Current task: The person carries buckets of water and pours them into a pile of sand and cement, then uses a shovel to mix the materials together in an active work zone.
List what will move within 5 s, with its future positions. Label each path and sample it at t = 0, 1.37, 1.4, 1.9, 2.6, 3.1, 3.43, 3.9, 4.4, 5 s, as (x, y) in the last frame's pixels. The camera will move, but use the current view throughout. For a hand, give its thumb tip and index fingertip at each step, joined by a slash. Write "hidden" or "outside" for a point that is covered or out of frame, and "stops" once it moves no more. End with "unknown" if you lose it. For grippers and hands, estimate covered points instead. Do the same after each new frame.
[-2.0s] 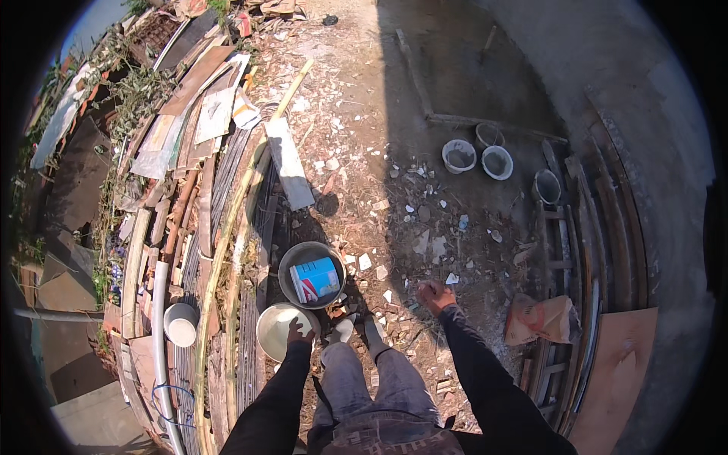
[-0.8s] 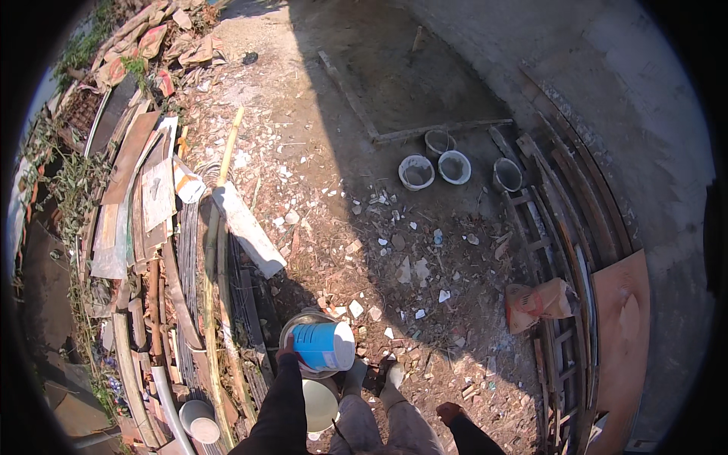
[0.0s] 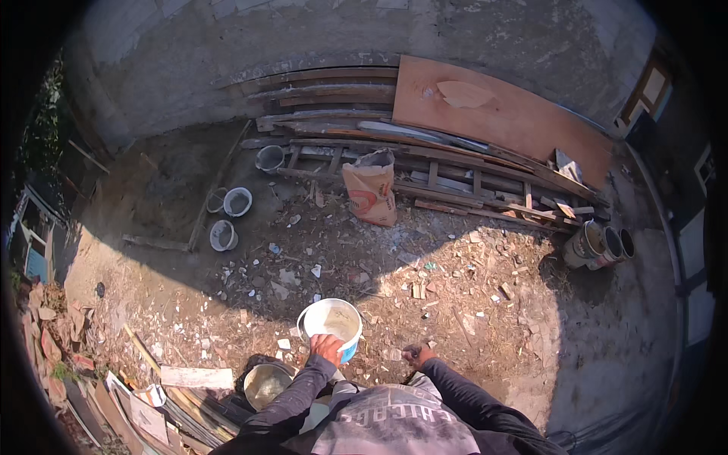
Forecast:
small blue and white paint bucket: (332, 328) (558, 298) (557, 295) (596, 287) (619, 245) (604, 225) (555, 282) (446, 394) (349, 429) (320, 440)
left hand: (344, 352)/(345, 343) (506, 294)/(502, 291) (504, 295)/(500, 292) (554, 265)/(549, 266) (572, 239)/(567, 242) (581, 312)/(578, 318) (566, 315)/(553, 327) (471, 389)/(464, 393) (359, 436)/(362, 434) (327, 382)/(331, 379)
right hand: (405, 354)/(407, 351) (560, 313)/(556, 316) (559, 311)/(556, 314) (599, 299)/(597, 303) (623, 257)/(619, 260) (606, 241)/(602, 242) (565, 271)/(558, 267) (507, 278)/(500, 272) (396, 278)/(393, 274) (321, 320)/(315, 311)

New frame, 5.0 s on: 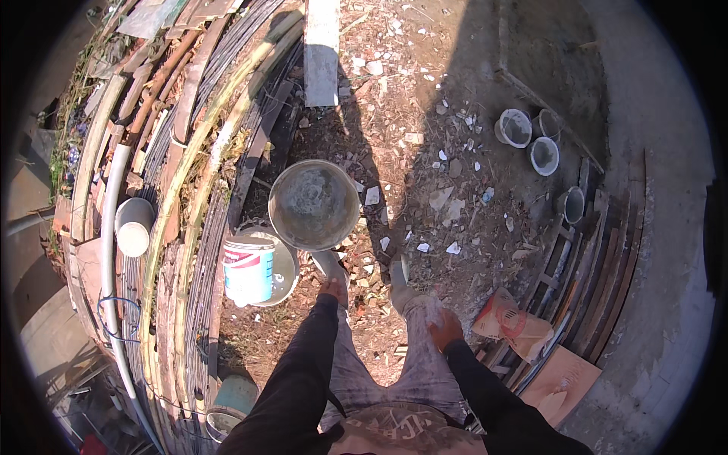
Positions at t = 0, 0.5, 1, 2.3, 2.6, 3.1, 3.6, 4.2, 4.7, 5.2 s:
large stained cream bucket with strap handle: (314, 205) (319, 216) (337, 195) (542, 54) (588, 62) (633, 86) (638, 73) (647, 60) (658, 58) hidden
left hand: (341, 282)/(344, 283) (315, 265)/(322, 258) (306, 231)/(304, 242) (541, 65)/(528, 65) (602, 60)/(601, 54) (656, 82)/(650, 77) (651, 85)/(645, 81) (646, 82)/(643, 81) (654, 83)/(652, 82) (657, 65)/(657, 66)
right hand: (437, 327)/(447, 313) (463, 294)/(469, 268) (482, 262)/(485, 248) (511, 128)/(510, 135) (532, 117)/(522, 125) (596, 142)/(586, 133) (617, 115)/(600, 115) (640, 101)/(635, 103) (658, 98)/(662, 114) unknown

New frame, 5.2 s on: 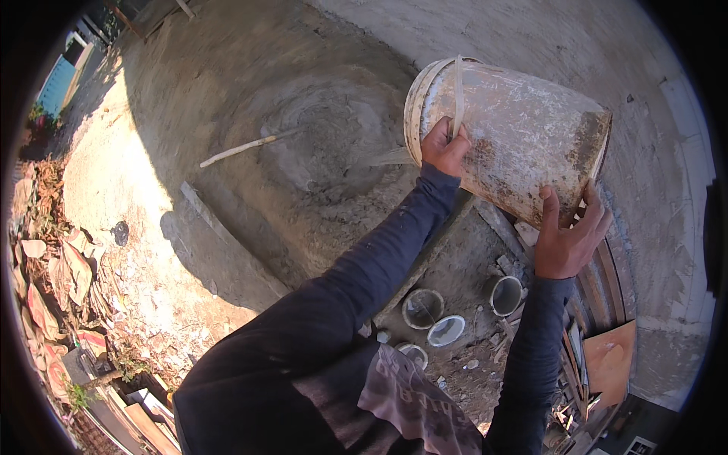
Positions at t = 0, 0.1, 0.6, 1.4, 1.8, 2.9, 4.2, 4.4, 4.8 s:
large stained cream bucket with strap handle: (507, 139) (516, 129) (471, 348) outside outside outside outside outside (589, 443)
left hand: (463, 135)/(464, 138) (449, 128)/(453, 134) (502, 388)/(496, 386) (449, 450)/(453, 437) outside outside outside (574, 452)/(573, 451) outside
right hand: (550, 189)/(589, 182) (539, 203)/(581, 191) (468, 402)/(462, 394) outside outside outside outside outside (591, 449)/(590, 448)

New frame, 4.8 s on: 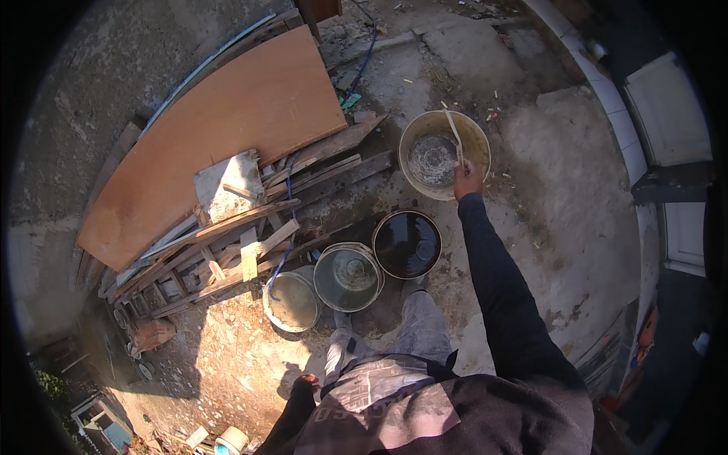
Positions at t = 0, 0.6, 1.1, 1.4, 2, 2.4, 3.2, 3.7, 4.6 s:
large stained cream bucket with strap handle: (445, 155) (440, 178) (434, 178) stops
blue water hose: (292, 227) (292, 227) (292, 227) (308, 230) (349, 187) (376, 193) (377, 175) (372, 174) hidden
left hand: (308, 371)/(309, 370) (352, 392)/(351, 392) (287, 295)/(276, 288) (294, 279)/(291, 276) (362, 200)/(363, 198) (410, 208)/(415, 210) (400, 207)/(397, 189) (393, 293)/(391, 282) (359, 401)/(364, 399)
right hand: (458, 163)/(464, 161) (448, 166)/(448, 167) (486, 183)/(490, 182) (484, 215)/(489, 215) (390, 227)/(388, 219) (441, 205)/(442, 195) (453, 262)/(455, 256) (442, 327)/(451, 320) (375, 322)/(372, 318)

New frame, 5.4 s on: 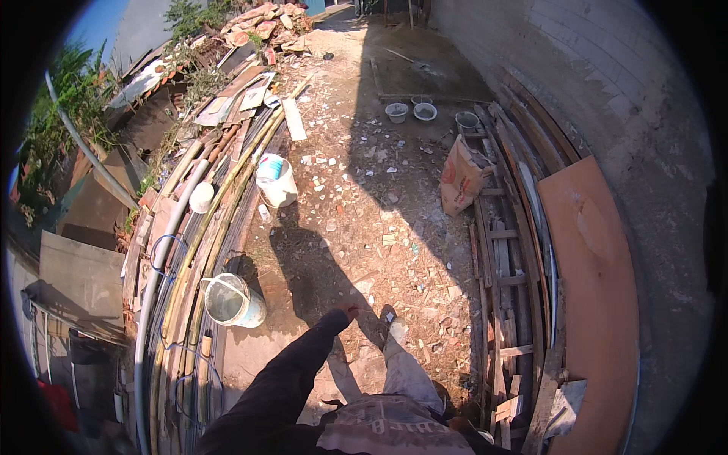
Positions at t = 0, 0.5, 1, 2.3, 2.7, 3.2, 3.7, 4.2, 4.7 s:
hoe with wooden handle: (399, 56) (399, 56) (399, 56) (399, 56) (399, 56) (399, 56) (399, 56) (399, 56) (420, 58)
left hand: (359, 312)/(359, 309) (335, 288)/(331, 292) (340, 164)/(338, 164) (342, 47)/(342, 48) (347, 53)/(347, 54) (332, 64)/(331, 67) (366, 31)/(366, 31) (375, 42)/(375, 43) (389, 38)/(388, 39)
right hand: (445, 419)/(446, 418) (431, 185)/(434, 188) (427, 183)/(430, 185) (400, 93)/(402, 95) (374, 71)/(375, 74) (371, 53)/(373, 55) (384, 53)/(386, 56) (392, 57)/(393, 62) (406, 57)/(406, 59)

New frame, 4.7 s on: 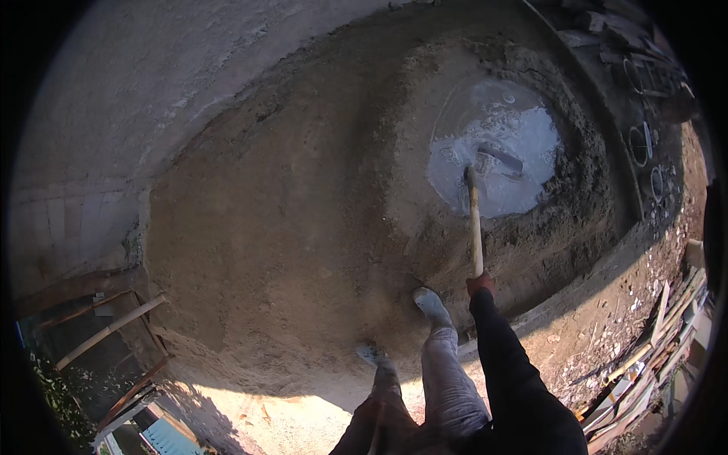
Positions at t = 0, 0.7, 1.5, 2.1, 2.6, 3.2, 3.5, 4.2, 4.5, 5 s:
hoe with wooden handle: (475, 222) (496, 243) (348, 332) (395, 213) (364, 219) (368, 214) (389, 168) (307, 232) (353, 187) (428, 149)
left hand: (380, 398)/(380, 396) (353, 315)/(360, 291) (331, 294)/(339, 291) (416, 172)/(420, 171) (370, 108)/(380, 113) (372, 166)/(382, 172) (417, 97)/(424, 105) (315, 193)/(319, 194) (364, 153)/(368, 155) (445, 49)/(456, 59)
right hand: (473, 280)/(485, 276) (371, 277)/(386, 269) (347, 333)/(345, 329) (394, 231)/(390, 232) (377, 211)/(372, 210) (366, 232)/(365, 229) (392, 188)/(391, 183) (310, 245)/(309, 242) (347, 202)/(347, 201) (431, 162)/(428, 157)

